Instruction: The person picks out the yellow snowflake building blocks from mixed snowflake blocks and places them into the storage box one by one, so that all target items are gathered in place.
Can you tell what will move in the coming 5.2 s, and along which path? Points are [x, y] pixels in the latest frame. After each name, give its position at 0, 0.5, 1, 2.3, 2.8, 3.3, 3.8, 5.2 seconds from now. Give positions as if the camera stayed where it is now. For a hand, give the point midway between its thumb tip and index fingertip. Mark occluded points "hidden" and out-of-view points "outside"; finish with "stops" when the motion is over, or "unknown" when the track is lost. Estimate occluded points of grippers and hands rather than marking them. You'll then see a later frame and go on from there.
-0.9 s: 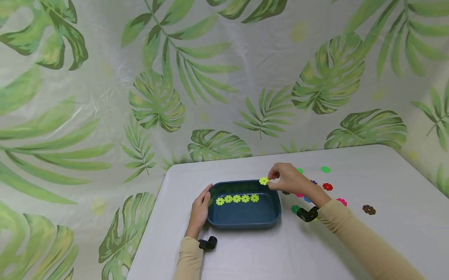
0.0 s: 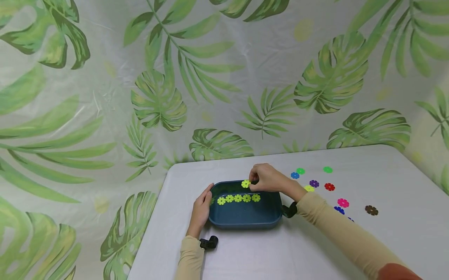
yellow snowflake block: [246, 184] [237, 187] [230, 194] [220, 210] stops
right hand: [253, 184] [244, 187] [236, 193] [226, 207] [225, 208] [224, 209] [225, 207] [302, 176]

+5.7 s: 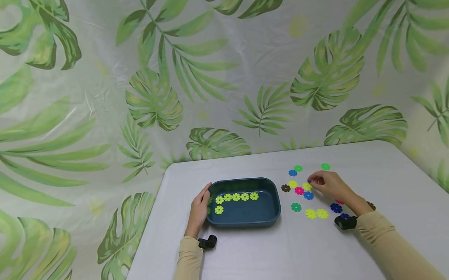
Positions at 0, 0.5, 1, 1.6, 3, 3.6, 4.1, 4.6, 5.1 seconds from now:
yellow snowflake block: [307, 187] [307, 187] [307, 187] [307, 186] [306, 186] [299, 180] [282, 175] [258, 178] [242, 184]
right hand: [311, 182] [311, 185] [311, 186] [310, 185] [312, 187] [307, 181] [289, 176] [266, 178] [249, 184]

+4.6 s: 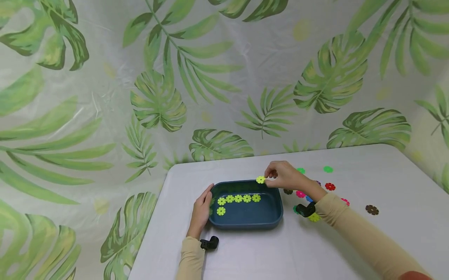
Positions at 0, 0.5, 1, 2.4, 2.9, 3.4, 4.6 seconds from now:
yellow snowflake block: [261, 180] [245, 186] [237, 193] [229, 208] stops
right hand: [268, 180] [251, 185] [243, 192] [234, 207] [235, 208] [242, 183] [300, 185]

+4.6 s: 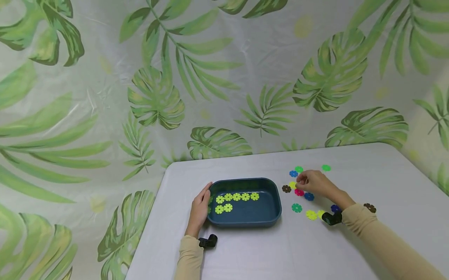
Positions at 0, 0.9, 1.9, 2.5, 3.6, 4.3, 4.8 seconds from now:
yellow snowflake block: [293, 185] [293, 185] [294, 185] [291, 181] [280, 173] [264, 176] [254, 183]
right hand: [298, 184] [298, 186] [298, 186] [297, 182] [286, 174] [270, 177] [260, 183]

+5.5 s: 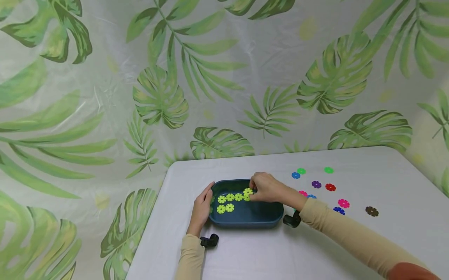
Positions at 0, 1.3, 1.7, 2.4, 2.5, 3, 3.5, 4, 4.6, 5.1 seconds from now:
yellow snowflake block: [248, 193] [241, 198] [240, 201] [240, 205] stops
right hand: [253, 192] [246, 198] [245, 202] [246, 204] [245, 204] [243, 206] [243, 195] [277, 185] [319, 198] [328, 216]

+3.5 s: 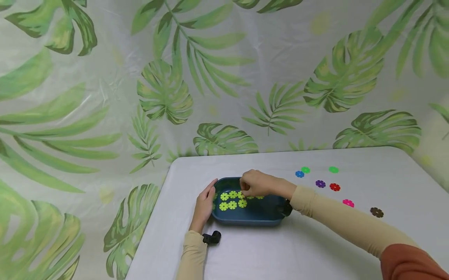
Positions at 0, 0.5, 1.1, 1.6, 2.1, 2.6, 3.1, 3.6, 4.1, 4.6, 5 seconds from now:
yellow snowflake block: hidden hidden [329, 216] [329, 216] [329, 216] [330, 216] [332, 217] [333, 218] [328, 210] [309, 194] [296, 187]
right hand: [246, 193] [282, 184] [323, 198] [332, 217] [331, 217] [331, 218] [335, 219] [337, 219] [332, 212] [314, 195] [302, 188]

